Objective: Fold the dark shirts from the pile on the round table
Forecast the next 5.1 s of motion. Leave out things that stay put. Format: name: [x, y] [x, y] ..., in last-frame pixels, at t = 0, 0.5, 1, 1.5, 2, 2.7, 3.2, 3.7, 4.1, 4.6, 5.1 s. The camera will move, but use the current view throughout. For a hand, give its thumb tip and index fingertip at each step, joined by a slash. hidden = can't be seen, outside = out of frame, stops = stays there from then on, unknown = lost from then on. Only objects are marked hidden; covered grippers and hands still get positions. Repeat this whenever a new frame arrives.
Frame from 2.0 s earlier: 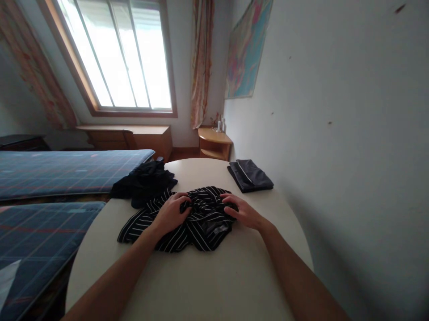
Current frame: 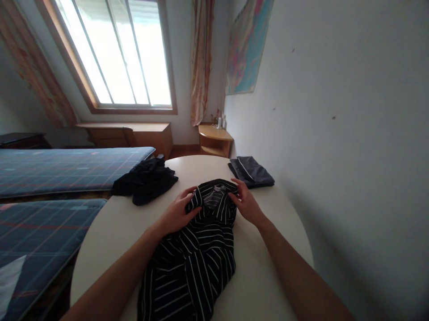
black shirt with white stripes: [194, 248] [195, 247] [199, 247] [200, 246] [196, 240] [193, 237] [192, 225] [193, 229] [195, 233] stops
left hand: [200, 206]/[201, 197] [198, 208]/[197, 192] [184, 198]/[190, 191] [186, 200]/[193, 189] [185, 201]/[181, 191] [180, 198]/[173, 184] [160, 184]/[157, 176] [183, 208]/[189, 206] [176, 196]/[174, 200] [170, 195]/[168, 197] [166, 198]/[170, 195]
right hand: [228, 193]/[229, 182] [224, 202]/[224, 193] [227, 197]/[230, 187] [231, 197]/[232, 198] [238, 189]/[241, 180] [235, 196]/[233, 189] [253, 188]/[246, 184] [238, 198]/[233, 196] [249, 187]/[249, 191] [238, 193]/[242, 186] [246, 191]/[247, 192]

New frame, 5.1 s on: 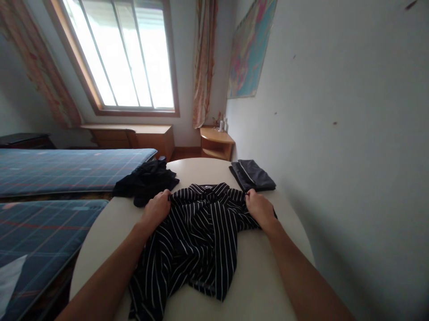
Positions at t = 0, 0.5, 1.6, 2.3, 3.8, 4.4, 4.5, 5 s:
black shirt with white stripes: [196, 239] [191, 213] [199, 204] [199, 198] stops
left hand: [167, 200]/[171, 197] [160, 152]/[164, 145] [191, 211]/[190, 198] [200, 228]/[204, 213] [201, 228]/[201, 224] [200, 241]/[202, 223] [200, 242]/[204, 223] [197, 234]/[200, 219]
right hand: [247, 195]/[248, 196] [241, 154]/[244, 153] [225, 208]/[219, 198] [228, 228]/[220, 218] [214, 235]/[213, 230] [213, 236]/[211, 231] [215, 233]/[213, 232] [210, 244]/[209, 235]

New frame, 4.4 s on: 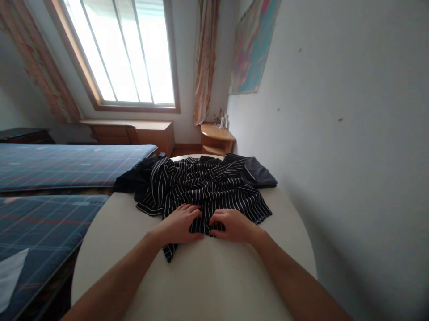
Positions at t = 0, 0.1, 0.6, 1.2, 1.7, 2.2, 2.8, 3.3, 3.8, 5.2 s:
black shirt with white stripes: [200, 193] [200, 193] [200, 193] [201, 193] [201, 192] [201, 192] [201, 194] [201, 201] [201, 201] [205, 226]
left hand: [200, 237]/[203, 219] [201, 238]/[204, 219] [198, 230]/[201, 215] [194, 231]/[198, 227] [196, 240]/[202, 221] [192, 210]/[183, 214] [192, 236]/[179, 235] [200, 248]/[207, 218] [197, 241]/[201, 213] [217, 263]/[221, 230]
right hand: [214, 232]/[212, 227] [215, 229]/[213, 228] [211, 239]/[209, 231] [214, 223]/[211, 222] [221, 211]/[218, 211] [226, 206]/[223, 202] [220, 232]/[216, 217] [219, 233]/[218, 233] [209, 241]/[208, 234] [217, 226]/[218, 208]

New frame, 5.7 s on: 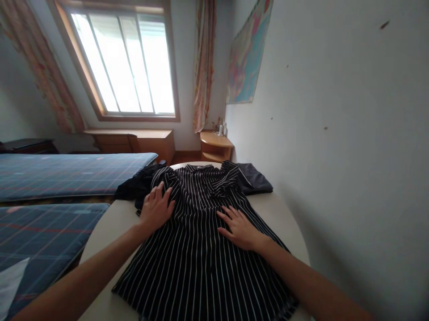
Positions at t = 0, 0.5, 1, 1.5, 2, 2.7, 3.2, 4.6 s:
left hand: [173, 201]/[171, 189] [154, 194]/[153, 189] [152, 174]/[154, 173] [163, 177]/[159, 168] [172, 184]/[175, 177] [185, 206]/[185, 197] [195, 212]/[197, 199] [203, 213]/[205, 205]
right hand: [218, 229]/[217, 213] [214, 225]/[206, 213] [165, 304]/[147, 269] [167, 308]/[154, 270] [152, 318]/[131, 312] [197, 272]/[187, 246] [212, 228]/[207, 218] [241, 209]/[239, 206]

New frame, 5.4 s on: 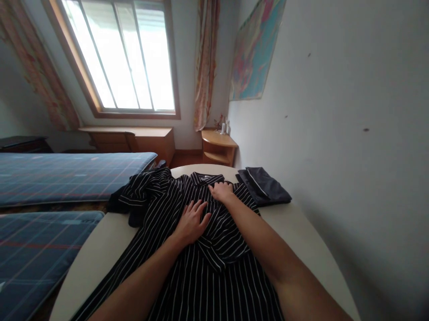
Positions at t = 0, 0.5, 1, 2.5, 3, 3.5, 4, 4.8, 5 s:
black shirt with white stripes: [199, 244] [195, 241] [198, 244] [198, 252] [199, 254] [200, 255] [192, 255] stops
left hand: [209, 214]/[207, 203] [209, 217]/[206, 203] [206, 218]/[204, 214] [209, 224]/[209, 209] [213, 238]/[220, 222] [214, 245]/[226, 230] [205, 214]/[210, 200] [203, 209]/[209, 205] [202, 209]/[207, 208]
right hand: [209, 185]/[215, 186] [212, 184]/[215, 182] [218, 185]/[218, 184] [257, 214]/[256, 215] [254, 211]/[256, 210] [255, 213]/[248, 202] [220, 215]/[213, 197] [215, 253]/[210, 231] [216, 256]/[205, 252]

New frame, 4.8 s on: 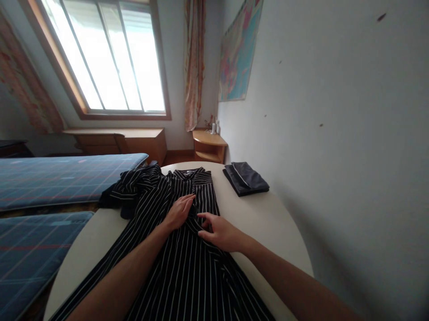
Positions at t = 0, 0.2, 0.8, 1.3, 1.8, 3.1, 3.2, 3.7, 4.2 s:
black shirt with white stripes: [180, 239] [179, 239] [180, 234] [186, 231] [186, 236] [180, 239] [180, 238] [182, 239] [183, 240]
left hand: [191, 199]/[197, 197] [190, 199]/[195, 199] [198, 197]/[199, 197] [201, 187]/[202, 186] [203, 234]/[216, 230] outside/[239, 319] outside outside/[255, 296] [216, 294]/[232, 295]
right hand: [200, 233]/[197, 216] [201, 235]/[192, 234] [207, 220]/[204, 219] [233, 231]/[223, 219] [224, 234]/[218, 228] [222, 222]/[217, 218] [221, 222]/[216, 216] [219, 223]/[214, 216] [211, 208]/[209, 208]

